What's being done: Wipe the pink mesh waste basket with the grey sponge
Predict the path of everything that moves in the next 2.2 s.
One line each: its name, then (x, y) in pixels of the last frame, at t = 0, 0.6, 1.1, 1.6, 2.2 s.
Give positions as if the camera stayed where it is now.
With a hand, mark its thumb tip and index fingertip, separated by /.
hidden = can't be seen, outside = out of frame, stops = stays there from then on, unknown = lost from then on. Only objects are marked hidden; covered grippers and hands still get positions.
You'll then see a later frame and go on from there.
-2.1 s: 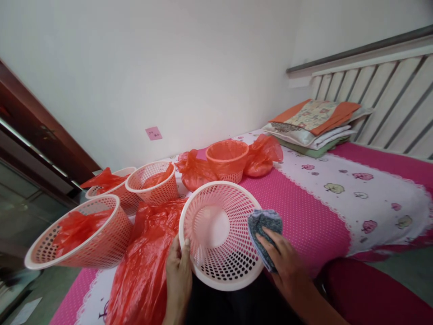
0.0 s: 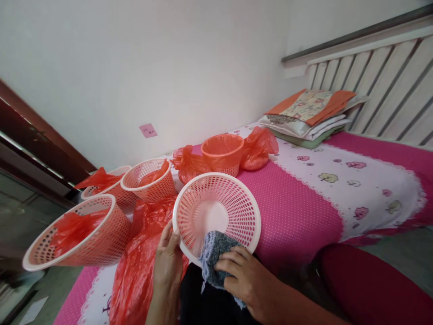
pink mesh waste basket: (216, 219) (220, 229) (225, 234) (220, 233) (220, 230)
grey sponge cloth: (220, 259) (266, 223) (277, 223) (278, 236) (274, 269)
left hand: (181, 228)/(177, 220) (181, 229)/(176, 217) (184, 235)/(179, 221) (178, 236)/(174, 226) (178, 235)/(174, 224)
right hand: (229, 294)/(224, 290) (282, 242)/(267, 238) (279, 230)/(272, 219) (278, 236)/(274, 226) (280, 270)/(273, 262)

